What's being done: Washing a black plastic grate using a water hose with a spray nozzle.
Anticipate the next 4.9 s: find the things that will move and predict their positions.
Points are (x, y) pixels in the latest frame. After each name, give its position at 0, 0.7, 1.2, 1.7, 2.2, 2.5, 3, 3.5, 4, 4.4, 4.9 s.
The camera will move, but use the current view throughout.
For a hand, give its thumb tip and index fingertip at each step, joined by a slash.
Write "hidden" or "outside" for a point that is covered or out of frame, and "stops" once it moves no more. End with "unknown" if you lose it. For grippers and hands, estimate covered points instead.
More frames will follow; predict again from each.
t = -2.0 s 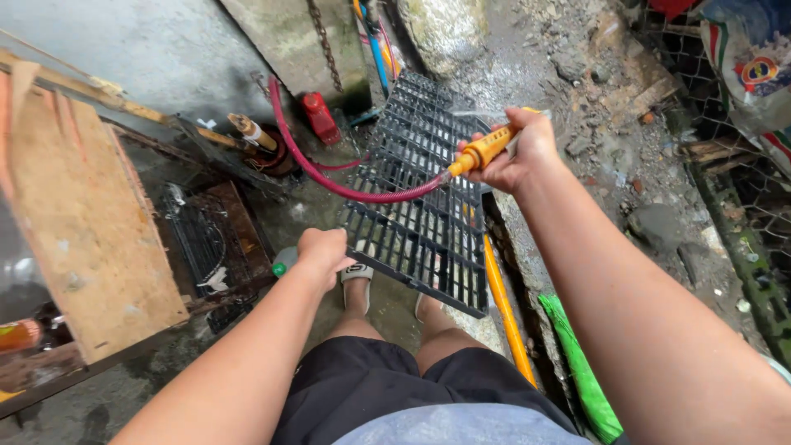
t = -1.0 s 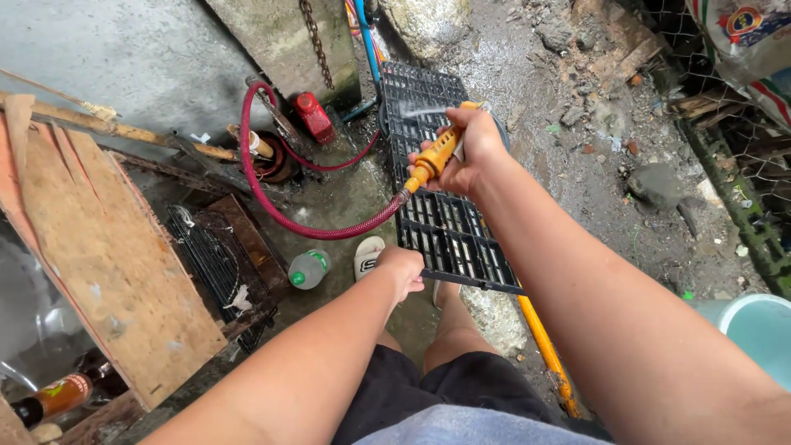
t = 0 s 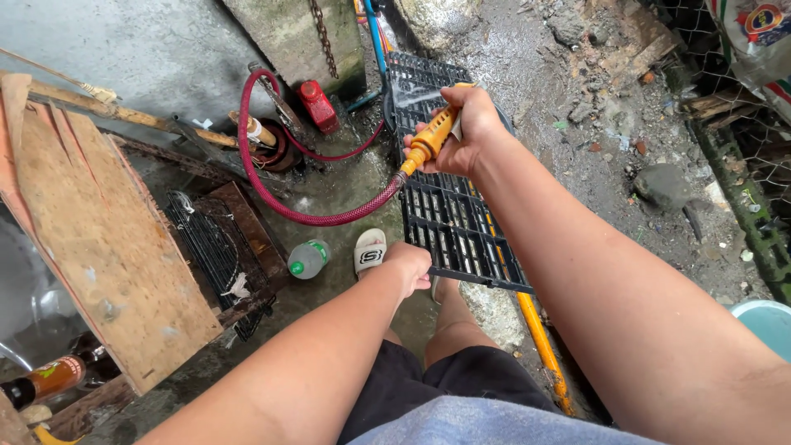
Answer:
black plastic grate: (447, 185) (449, 168) (458, 173) (455, 174) (454, 177) (460, 182) (441, 191) (470, 224) (510, 196) stops
orange spray nozzle with red hose: (435, 132) (484, 140) (517, 110) (513, 95) (510, 99) (512, 133) (485, 232) (476, 261) (486, 207) (474, 158) (497, 134)
left hand: (426, 262)/(425, 259) (424, 266)/(425, 266) (427, 265)/(425, 267) (423, 266)/(421, 268) (422, 272)/(422, 275) (443, 284)/(439, 288) (447, 296)/(444, 310) (470, 311)/(463, 318) (452, 151)/(450, 156) (456, 160)/(449, 169) (441, 130)/(439, 136)
right hand: (444, 90)/(439, 111) (503, 99)/(494, 116) (536, 64)/(524, 84) (536, 46)/(523, 69) (533, 49)/(518, 73) (536, 88)/(513, 110) (499, 217)/(497, 226) (489, 252)/(490, 260) (506, 201)/(494, 199) (488, 150)/(476, 150) (507, 122)/(494, 128)

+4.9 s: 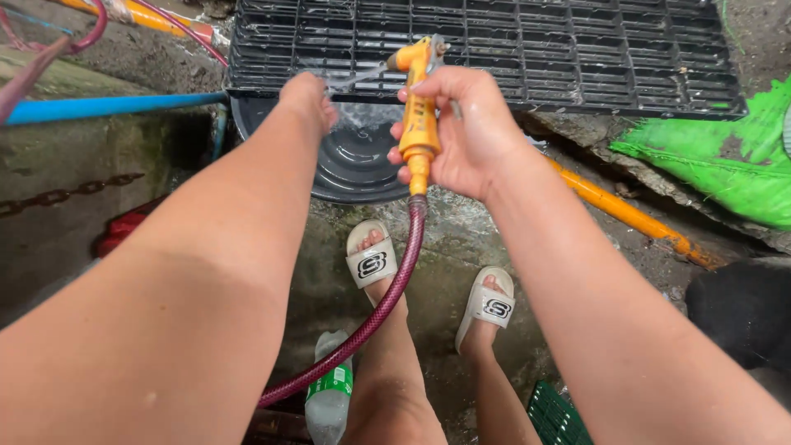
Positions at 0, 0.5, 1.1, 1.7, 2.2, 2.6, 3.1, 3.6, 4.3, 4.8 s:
black plastic grate: (482, 47) (447, 56) outside (671, 62) (719, 129) (661, 174) (582, 285) (584, 312) (577, 332) (593, 322)
orange spray nozzle with red hose: (420, 117) (435, 143) (648, 278) outside outside outside outside outside outside outside
left hand: (320, 81)/(326, 85) (290, 76)/(297, 82) (415, 81)/(399, 94) unknown
right hand: (421, 86)/(401, 98) (440, 105)/(418, 120) (682, 245)/(646, 219) outside outside outside outside outside outside outside

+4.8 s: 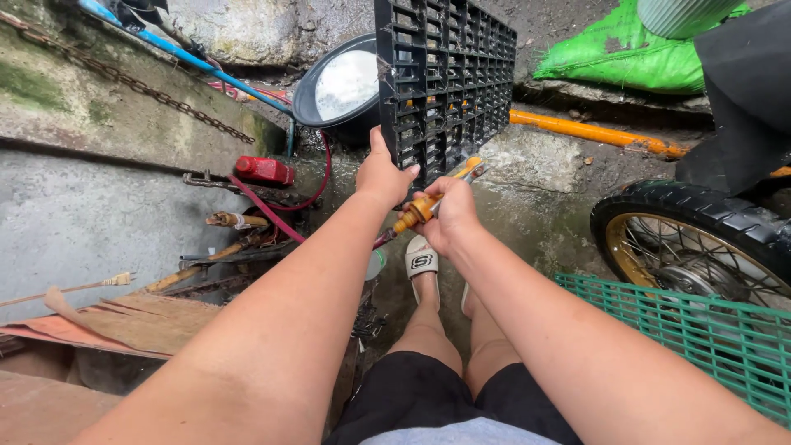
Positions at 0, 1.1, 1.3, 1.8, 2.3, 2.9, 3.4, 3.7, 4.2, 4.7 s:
black plastic grate: (447, 84) (454, 83) (455, 83) (455, 73) (455, 70) (456, 74) (457, 79) (455, 78) (466, 72) (463, 80)
orange spray nozzle with red hose: (430, 201) (447, 190) (452, 185) (458, 175) (458, 178) (458, 175) (459, 173) (455, 171) (471, 156) (477, 155)
right hand: (431, 187)/(422, 190) (449, 172)/(444, 174) (455, 166)/(448, 169) (460, 159)/(454, 161) (461, 160)/(457, 162) (463, 155)/(456, 159) (461, 156)/(455, 158) (458, 152)/(451, 156) (476, 140)/(471, 143) (480, 138)/(476, 141)

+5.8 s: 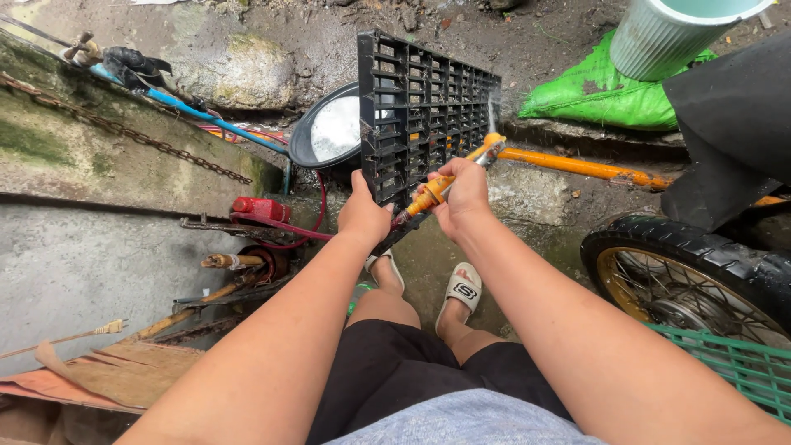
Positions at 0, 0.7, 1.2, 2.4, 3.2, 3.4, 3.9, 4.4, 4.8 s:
right hand: (444, 167)/(443, 170) (433, 170)/(434, 170) (429, 172)/(430, 171) (426, 172)/(430, 169) (435, 167)/(431, 169) (430, 164)/(437, 159) (435, 163)/(434, 164) (443, 161)/(442, 160) (445, 163)/(442, 165)

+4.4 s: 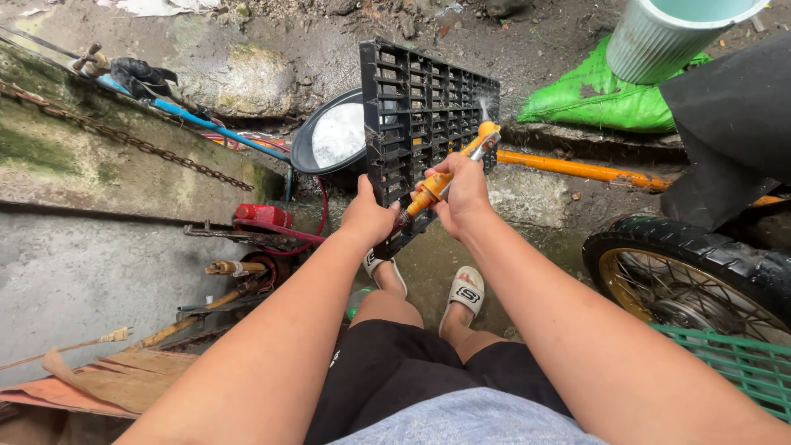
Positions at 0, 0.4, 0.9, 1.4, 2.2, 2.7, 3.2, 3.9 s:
black plastic grate: (429, 130) (428, 133) (429, 132) (428, 128) (438, 138) stops
orange spray nozzle with red hose: (445, 176) (445, 179) (445, 182) (418, 198) (435, 191) (436, 219) (434, 235) (437, 246)
left hand: (398, 206)/(374, 182) (398, 209)/(372, 173) (399, 202)/(371, 166) (393, 191)/(371, 159) (407, 203)/(383, 166) (413, 195)/(394, 163) (413, 190)/(394, 160) (412, 187)/(390, 157)
right hand: (442, 164)/(441, 163) (443, 165)/(441, 168) (440, 170)/(436, 172) (414, 185)/(411, 186) (431, 179)/(427, 181) (438, 203)/(434, 203) (436, 218)/(431, 220) (438, 231)/(435, 233)

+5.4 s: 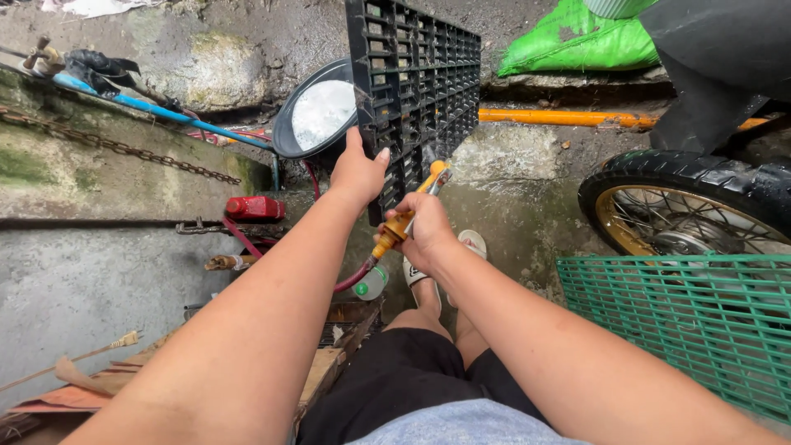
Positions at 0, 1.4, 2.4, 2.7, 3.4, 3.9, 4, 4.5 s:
black plastic grate: (415, 89) (425, 64) (396, 88) (380, 113) (343, 150) (359, 163) (356, 170) (350, 166)
orange spray nozzle with red hose: (404, 216) (389, 176) (342, 167) (315, 195) (282, 223) (294, 229) (290, 229) (303, 220)
left hand: (387, 154)/(363, 133) (386, 100)/(361, 77) (339, 119)/(315, 88) (281, 125)/(292, 134) (252, 176)/(241, 174) (258, 193)/(249, 197) (250, 199)/(244, 205) (256, 195)/(255, 204)
right hand: (402, 204)/(398, 207) (384, 161)/(382, 162) (329, 196)/(334, 166) (308, 229)/(309, 200) (278, 248)/(277, 228) (291, 253)/(291, 237) (290, 251)/(288, 238) (297, 223)/(294, 224)

